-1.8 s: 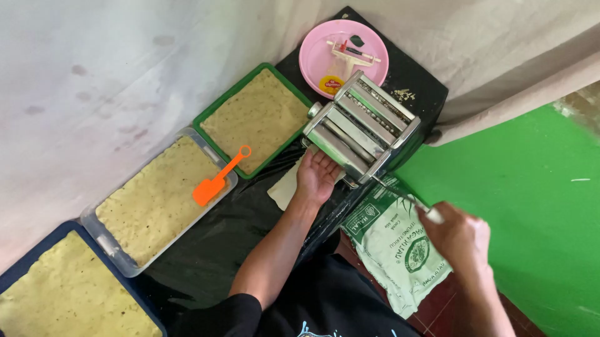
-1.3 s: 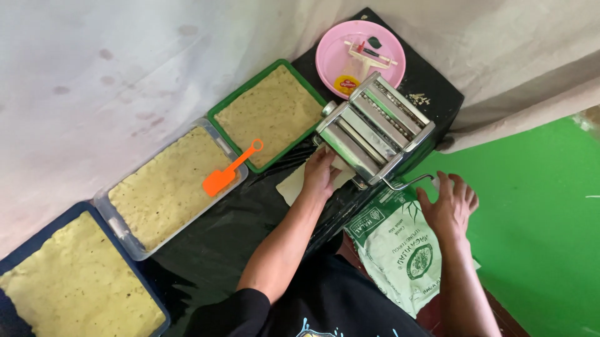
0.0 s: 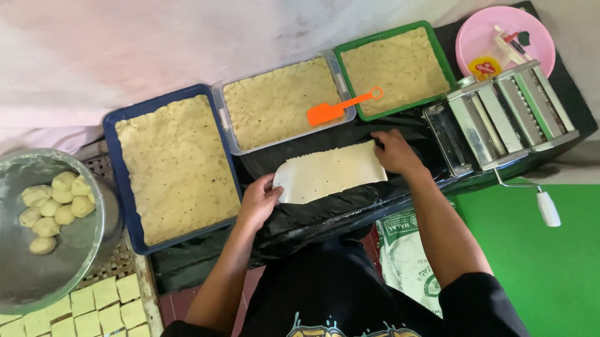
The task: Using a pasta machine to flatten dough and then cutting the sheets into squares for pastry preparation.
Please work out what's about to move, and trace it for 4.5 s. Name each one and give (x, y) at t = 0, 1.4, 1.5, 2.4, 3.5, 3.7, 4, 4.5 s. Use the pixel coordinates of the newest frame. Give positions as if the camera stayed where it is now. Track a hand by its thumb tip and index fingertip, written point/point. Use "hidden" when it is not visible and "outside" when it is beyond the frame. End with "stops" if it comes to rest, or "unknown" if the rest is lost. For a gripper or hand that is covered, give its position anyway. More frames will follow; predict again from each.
left hand: (284, 188)/(279, 175) (362, 150)/(378, 133) (364, 155)/(383, 134) (370, 150)/(383, 147) (306, 195)/(291, 171) (299, 196)/(281, 175) (296, 195)/(275, 177) (289, 193)/(276, 179)
right hand: (377, 150)/(373, 136) (371, 158)/(370, 150) (370, 156)/(370, 149) (373, 176)/(376, 169) (346, 173)/(357, 145) (348, 177)/(357, 149) (343, 184)/(348, 154) (345, 206)/(341, 175)

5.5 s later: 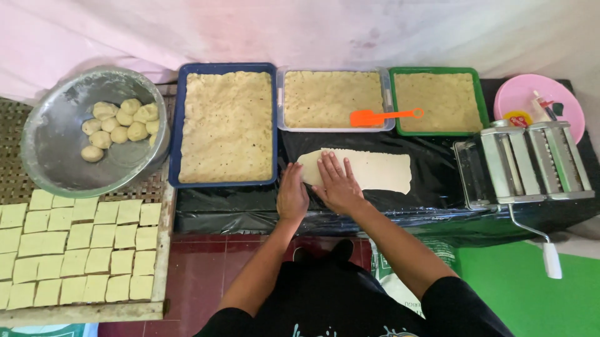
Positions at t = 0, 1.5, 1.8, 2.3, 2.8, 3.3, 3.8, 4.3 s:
orange plastic spatula: (384, 116) (384, 116) (377, 115) (374, 111) (341, 163) (338, 165) stops
right hand: (313, 188)/(319, 162) (372, 178)/(385, 157) (383, 128)/(379, 116) (381, 125)/(374, 110) (339, 169)/(335, 168) (335, 170)/(333, 169) stops

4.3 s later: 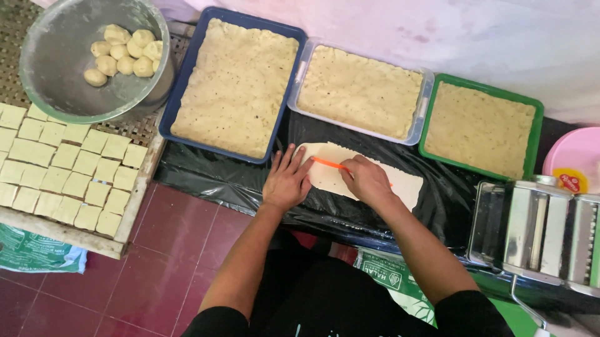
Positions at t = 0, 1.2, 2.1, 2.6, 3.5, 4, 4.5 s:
orange plastic spatula: (346, 168) (343, 170) (344, 172) (356, 179) (390, 194) (426, 206) (460, 216)
right hand: (342, 172)/(342, 169) (339, 174)/(338, 171) (341, 175)/(343, 176) (353, 180)/(355, 182) (386, 194)/(388, 196) (420, 208)/(425, 212) (454, 218)/(456, 221)

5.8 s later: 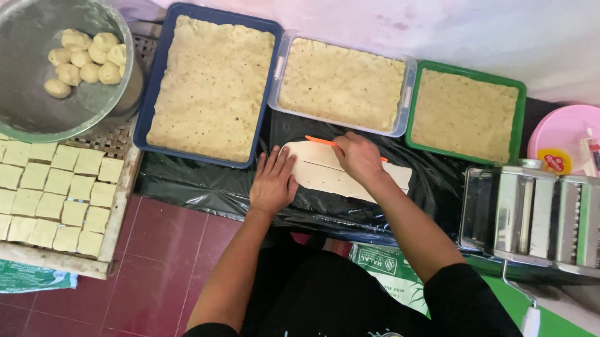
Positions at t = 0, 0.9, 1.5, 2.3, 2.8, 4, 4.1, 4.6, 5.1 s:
orange plastic spatula: (342, 147) (363, 152) (386, 160) (423, 169) (413, 177) (329, 191) (331, 191) (355, 198) (379, 203)
right hand: (336, 149)/(338, 147) (356, 154)/(356, 152) (379, 159)/(381, 160) (416, 167)/(414, 168) (403, 177)/(405, 174) (322, 189)/(323, 193) (325, 191)/(326, 194) (347, 196)/(349, 199) (371, 201)/(372, 203)

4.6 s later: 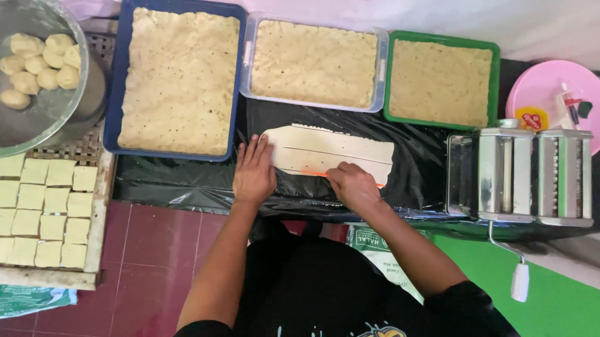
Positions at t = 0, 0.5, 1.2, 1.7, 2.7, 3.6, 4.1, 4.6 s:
orange plastic spatula: (339, 178) (364, 180) (407, 185) (429, 185) (304, 161) (299, 152) (293, 178) (305, 191)
left hand: (271, 164)/(272, 145) (271, 163)/(273, 144) (271, 160)/(275, 144) (271, 160)/(274, 143) (284, 147)/(290, 134) (288, 143)/(296, 125) stops
right hand: (331, 177)/(334, 180) (355, 178)/(357, 181) (398, 187)/(395, 187) (421, 186)/(419, 188) (301, 158)/(307, 163) (297, 149)/(302, 154) (293, 175)/(298, 181) (303, 187)/(310, 195)

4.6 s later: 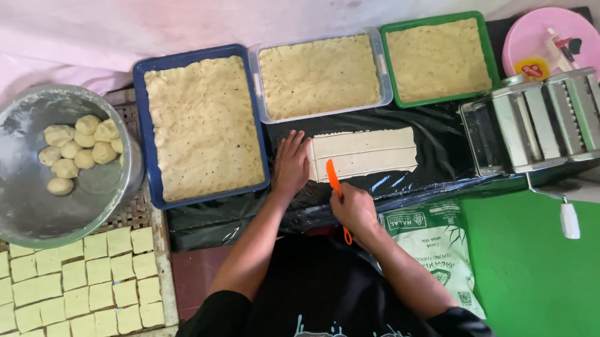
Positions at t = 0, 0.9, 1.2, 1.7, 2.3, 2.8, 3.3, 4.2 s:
orange plastic spatula: (338, 197) (341, 162) (340, 162) (340, 162) (339, 165) (346, 195) (364, 174) (361, 160)
right hand: (335, 193)/(343, 199) (338, 159)/(344, 165) (338, 160)/(344, 165) (338, 159)/(343, 164) (338, 162)/(343, 168) (344, 194)/(349, 200) (360, 172)/(366, 181) (358, 157)/(364, 164)

